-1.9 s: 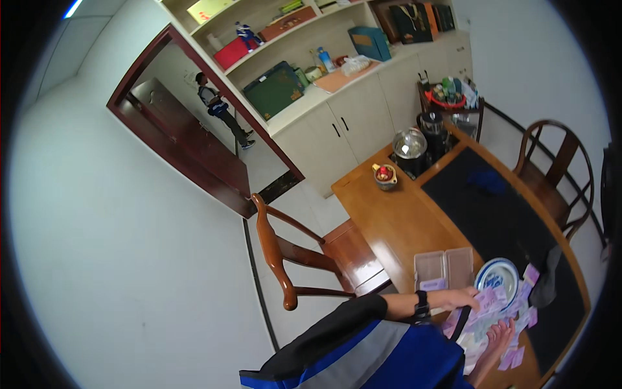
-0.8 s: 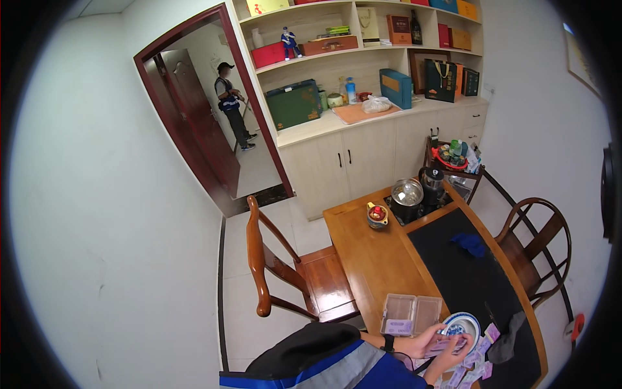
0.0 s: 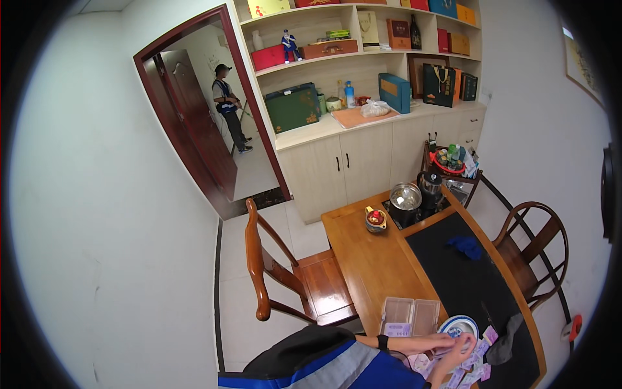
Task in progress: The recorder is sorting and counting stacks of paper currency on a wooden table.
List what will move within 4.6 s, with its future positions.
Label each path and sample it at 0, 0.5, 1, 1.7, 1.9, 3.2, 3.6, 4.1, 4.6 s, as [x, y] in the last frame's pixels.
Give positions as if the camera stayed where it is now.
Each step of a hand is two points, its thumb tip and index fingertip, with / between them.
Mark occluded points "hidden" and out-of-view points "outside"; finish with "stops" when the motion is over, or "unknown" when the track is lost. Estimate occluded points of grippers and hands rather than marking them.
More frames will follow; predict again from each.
stack of purple play banknotes: [461, 343] [452, 346] [446, 352] [447, 350] [442, 347] [421, 320] [411, 297] [407, 313] [407, 312]
left hand: [451, 342]/[453, 346] [433, 367]/[442, 356] [433, 369]/[448, 355] [432, 370]/[446, 354] [425, 370]/[436, 360] [417, 344]/[432, 333] [401, 316]/[401, 308] [392, 324]/[393, 316] [393, 326]/[399, 310]
right hand: [462, 334]/[463, 334] [449, 343]/[452, 340] [438, 353]/[451, 341] [438, 352]/[447, 346] [429, 354]/[440, 344] [427, 329]/[433, 323] [428, 359]/[423, 354] [408, 382]/[395, 377] [400, 382]/[392, 377]

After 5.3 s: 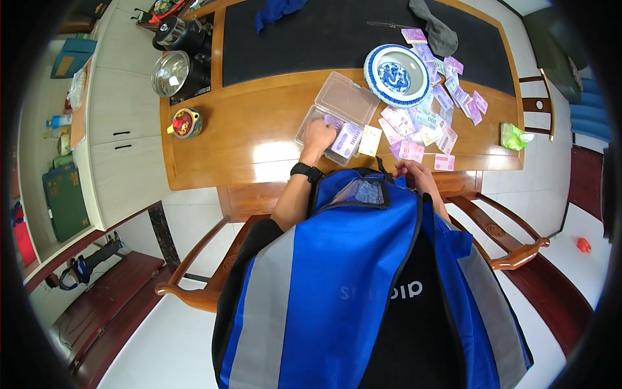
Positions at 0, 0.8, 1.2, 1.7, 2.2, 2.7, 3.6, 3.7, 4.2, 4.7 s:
left hand: [330, 126]/[323, 126] [324, 128]/[326, 124] [320, 126]/[320, 124] [376, 159]/[374, 150] [396, 158]/[389, 142] [375, 151]/[360, 135] [371, 148]/[360, 141] [371, 146]/[360, 140] [374, 147]/[357, 135] [381, 135]/[361, 116]
right hand: [406, 163]/[397, 169] [407, 163]/[397, 168] [415, 145]/[411, 145] [443, 176]/[445, 171] [426, 158]/[423, 145] [449, 115]/[463, 102] [430, 104]/[434, 73] [430, 104]/[434, 74] [429, 97]/[432, 83] [427, 115]/[427, 102]

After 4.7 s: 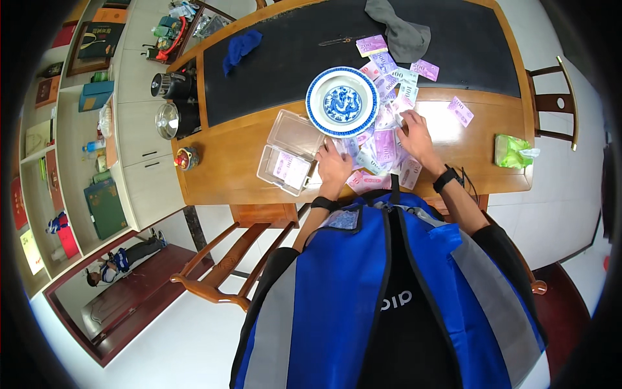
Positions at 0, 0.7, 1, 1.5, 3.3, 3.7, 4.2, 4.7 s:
stack of play banknotes with purple 200 on top: [379, 146] [372, 156] [374, 158] [379, 153] [377, 134] [380, 183] [370, 193] [362, 200]
pale yellow play banknote: [335, 167] [328, 173] stops
left hand: [348, 158]/[328, 140] [352, 164]/[337, 149] [356, 160]/[342, 148] [369, 156]/[368, 155] [378, 133]/[376, 118] [381, 201]/[380, 177] [366, 207]/[352, 159] [355, 219]/[354, 190]
right hand: [397, 133]/[399, 118] [387, 154]/[390, 136] [387, 156]/[393, 139] [387, 154]/[393, 144] [395, 127]/[381, 121] [383, 197]/[375, 182] [377, 215]/[368, 202] [364, 216]/[359, 199]

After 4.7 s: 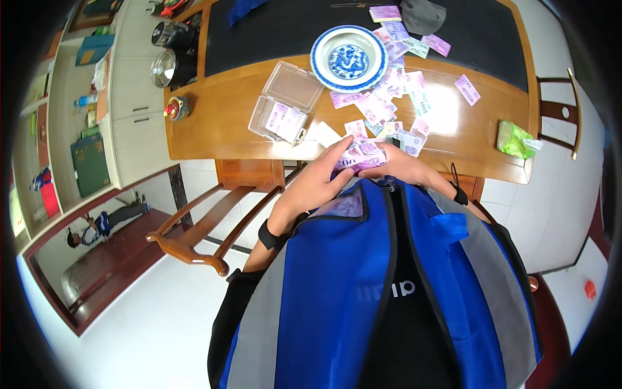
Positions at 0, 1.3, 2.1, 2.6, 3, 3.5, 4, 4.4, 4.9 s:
stack of play banknotes with purple 200 on top: [361, 156] [348, 210] [404, 182] [310, 186] [295, 176] [290, 161] [291, 161] [296, 155] [305, 162]
pale yellow play banknote: [326, 134] [356, 122] [368, 117] [368, 117] hidden hidden hidden hidden hidden
left hand: [353, 174]/[354, 143] [371, 156]/[379, 134] [405, 143]/[415, 130] [296, 203]/[298, 168] [275, 193]/[275, 164] [270, 175]/[273, 158] [275, 172]/[279, 147] [292, 168]/[297, 139] [294, 170]/[297, 150]
right hand: [361, 174]/[357, 157] [349, 221]/[345, 205] [398, 189]/[402, 172] [316, 195]/[314, 162] [298, 177]/[299, 159] [300, 159]/[299, 145] [301, 160]/[307, 149] [304, 142]/[308, 140] [321, 136]/[326, 141]

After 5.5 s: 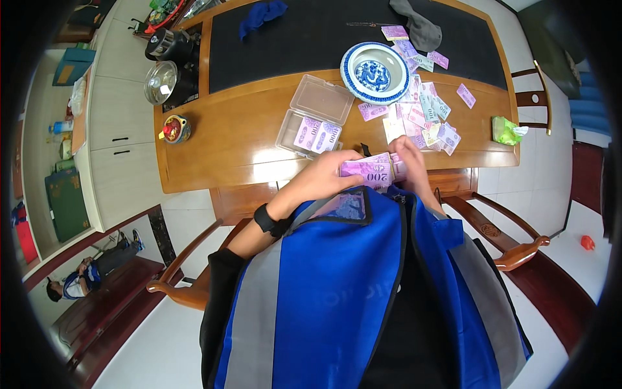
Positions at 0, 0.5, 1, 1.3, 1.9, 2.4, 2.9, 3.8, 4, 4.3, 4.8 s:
stack of play banknotes with purple 200 on top: [368, 170] [362, 179] [365, 151] [346, 91] [357, 120] [369, 115] [369, 121] [379, 139] [369, 151] [354, 136] [359, 133]
left hand: [361, 181]/[364, 166] [359, 189]/[361, 168] [359, 162]/[358, 166] [335, 98]/[343, 104] [372, 155]/[344, 83] [376, 148]/[349, 81] [379, 153]/[350, 84] [379, 164]/[369, 100] [374, 173]/[361, 114] [350, 161]/[318, 109] [375, 170]/[342, 109]
right hand: [396, 143]/[395, 151] [370, 165]/[360, 162] [371, 136]/[365, 133] [354, 69]/[341, 40] [353, 146]/[349, 85] [368, 91]/[348, 96] [377, 106]/[354, 102] [373, 111]/[358, 110] [360, 125]/[349, 115] [348, 131]/[340, 125] [351, 151]/[351, 116]

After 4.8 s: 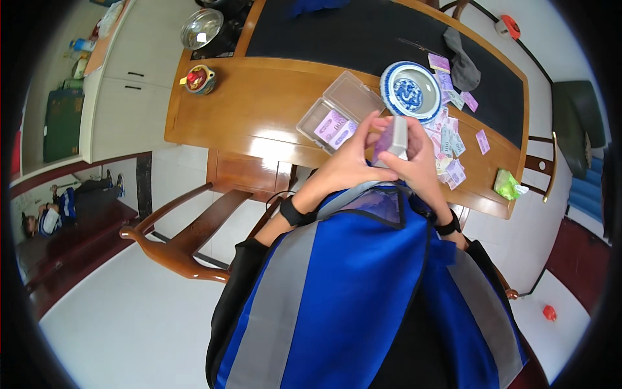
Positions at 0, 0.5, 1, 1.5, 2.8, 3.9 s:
stack of play banknotes with purple 200 on top: [391, 141] [387, 139] [329, 121] [330, 120] [332, 127] [332, 127]
left hand: [396, 180]/[381, 114] [392, 170]/[390, 138] [329, 134]/[317, 127] [329, 134]/[316, 124] [313, 124]/[313, 120] [325, 153]/[326, 157]
right hand: [381, 155]/[390, 122] [383, 149]/[383, 115] [428, 136]/[418, 126] [426, 152]/[416, 141] [434, 152]/[452, 142] [419, 145]/[435, 132]

